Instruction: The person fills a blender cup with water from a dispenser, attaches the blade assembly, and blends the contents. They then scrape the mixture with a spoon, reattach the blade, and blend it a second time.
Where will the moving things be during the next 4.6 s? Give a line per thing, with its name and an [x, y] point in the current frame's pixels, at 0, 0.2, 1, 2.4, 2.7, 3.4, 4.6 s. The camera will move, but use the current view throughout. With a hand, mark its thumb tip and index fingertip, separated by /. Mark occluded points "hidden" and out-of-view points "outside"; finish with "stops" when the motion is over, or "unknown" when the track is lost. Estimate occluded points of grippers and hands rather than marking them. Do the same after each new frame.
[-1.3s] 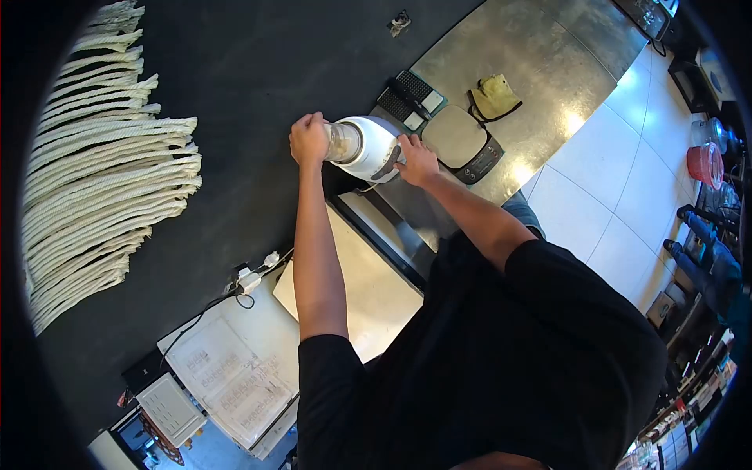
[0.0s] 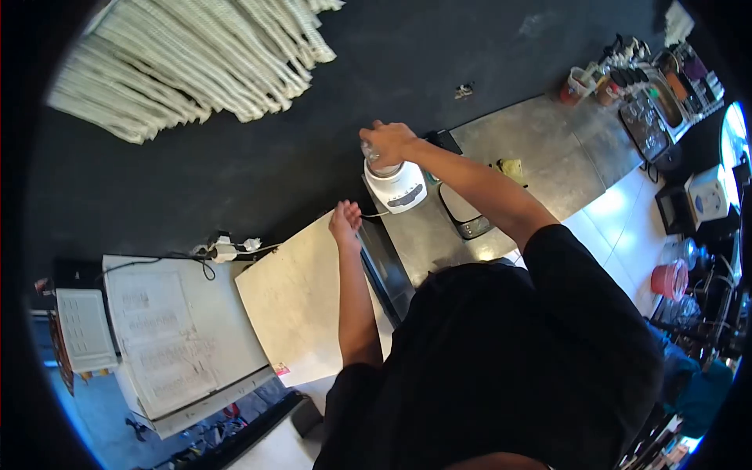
clear plastic blender cup: [380, 154] [379, 154] [484, 135] [591, 76] [600, 104] [558, 121] [542, 182]
white blender blade assembly: hidden hidden [508, 102] [607, 54] [597, 83] [570, 85] [515, 185]
left hand: [339, 202]/[348, 201] [350, 244]/[357, 243] [333, 191]/[354, 156] [547, 157]/[497, 129] [523, 157]/[460, 136] [562, 166]/[522, 125] [530, 180]/[490, 159]
right hand: [375, 166]/[364, 137] [381, 166]/[361, 143] [460, 166]/[459, 134] [604, 77]/[578, 59] [623, 106]/[581, 76] [558, 116]/[552, 95] [552, 211]/[532, 147]

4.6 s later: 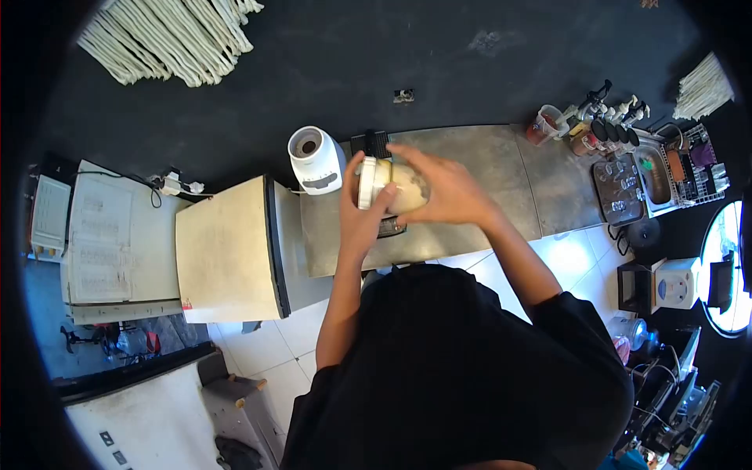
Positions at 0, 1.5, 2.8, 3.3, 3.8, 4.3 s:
clear plastic blender cup: [403, 188] [390, 203] [296, 138] stops
white blender blade assembly: [369, 183] [331, 212] hidden hidden hidden hidden
left hand: [386, 182]/[357, 155] [335, 239]/[326, 170] [316, 191]/[291, 166] [317, 190]/[294, 164] stops
right hand: [405, 220]/[399, 150] [397, 244]/[397, 152] [305, 143]/[288, 132] [286, 141]/[294, 128] [288, 129]/[294, 129] [286, 128]/[294, 128]

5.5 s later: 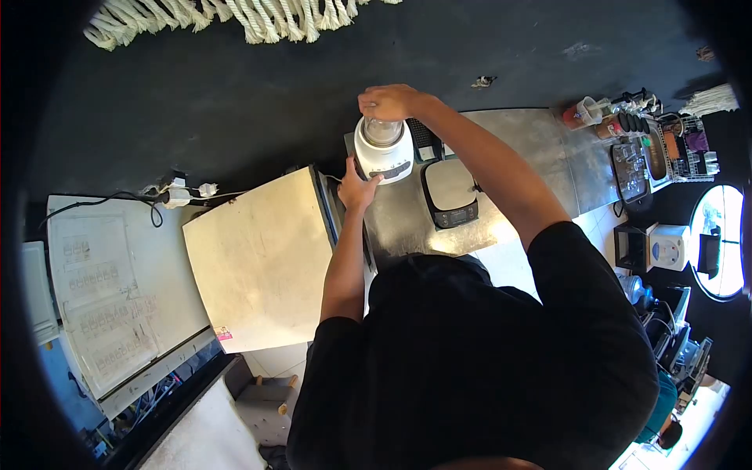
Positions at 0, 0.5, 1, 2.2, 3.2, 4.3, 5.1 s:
left hand: [381, 177]/[352, 153] [360, 111]/[355, 102] [391, 83]/[387, 90] stops
right hand: [363, 112]/[366, 112] [409, 101]/[405, 100] [389, 198]/[406, 167] [390, 200]/[412, 167] [373, 218]/[376, 177] [380, 212]/[397, 174] [378, 216]/[394, 178]

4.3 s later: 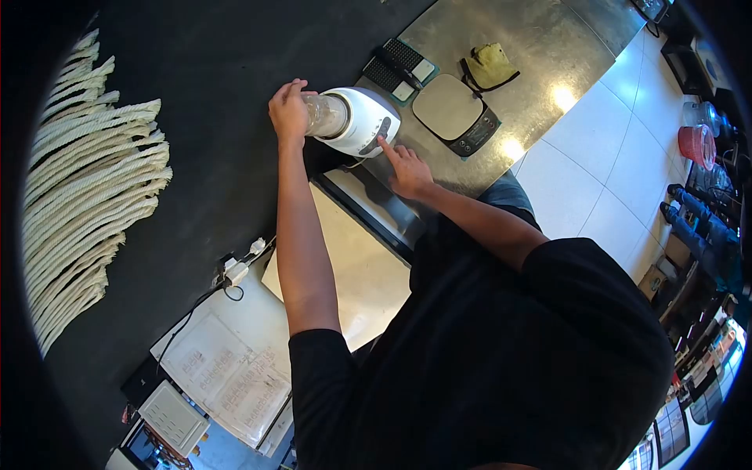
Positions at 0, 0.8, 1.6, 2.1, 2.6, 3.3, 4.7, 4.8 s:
clear plastic blender cup: [322, 115] [323, 115] [323, 115] [310, 120] [286, 115] [434, 127] [547, 65] [549, 53]
white blender blade assembly: hidden hidden hidden hidden [301, 135] [416, 92] [550, 4] outside
left hand: [297, 80]/[307, 82] [298, 81]/[307, 82] [296, 79]/[306, 82] [282, 140]/[293, 131] [348, 149]/[338, 142] [364, 148]/[370, 109] [572, 94]/[535, 68] [590, 106]/[541, 68]
right hand: [393, 180]/[383, 136] [394, 185]/[385, 141] [389, 176]/[384, 139] [317, 137]/[282, 113] [312, 114]/[260, 111] [426, 146]/[414, 72] [563, 36]/[520, 37] [557, 31]/[526, 17]

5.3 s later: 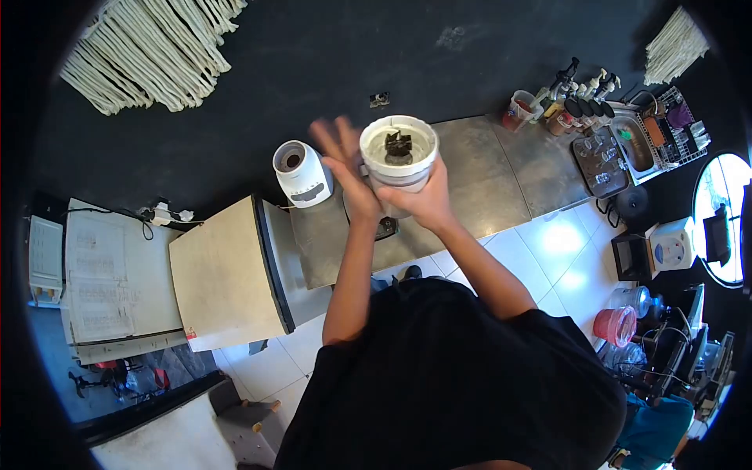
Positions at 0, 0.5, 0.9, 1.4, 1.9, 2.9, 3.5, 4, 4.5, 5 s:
clear plastic blender cup: [398, 186] [408, 157] [370, 175] [377, 177] [385, 170] [376, 188] [369, 200] [367, 210] [359, 216] [329, 247]
white blender blade assembly: [398, 146] [432, 121] [412, 138] [398, 155] [401, 139] [444, 153] [433, 181] [448, 201] stops
left hand: [299, 169]/[301, 137] [350, 160]/[372, 147] [347, 174]/[345, 166] [344, 175]/[360, 165] [337, 182]/[359, 162] [345, 196]/[363, 174] [344, 208]/[363, 188] [338, 212]/[358, 191] [328, 218]/[347, 198] [300, 254]/[314, 234]
right hand: [406, 164]/[428, 129] [417, 162]/[403, 120] [391, 151]/[406, 111] [391, 182]/[379, 122] [401, 149]/[387, 103] [472, 129]/[420, 129] [460, 171]/[425, 169] [448, 206]/[448, 197] [432, 210]/[456, 191] [444, 211]/[468, 193]

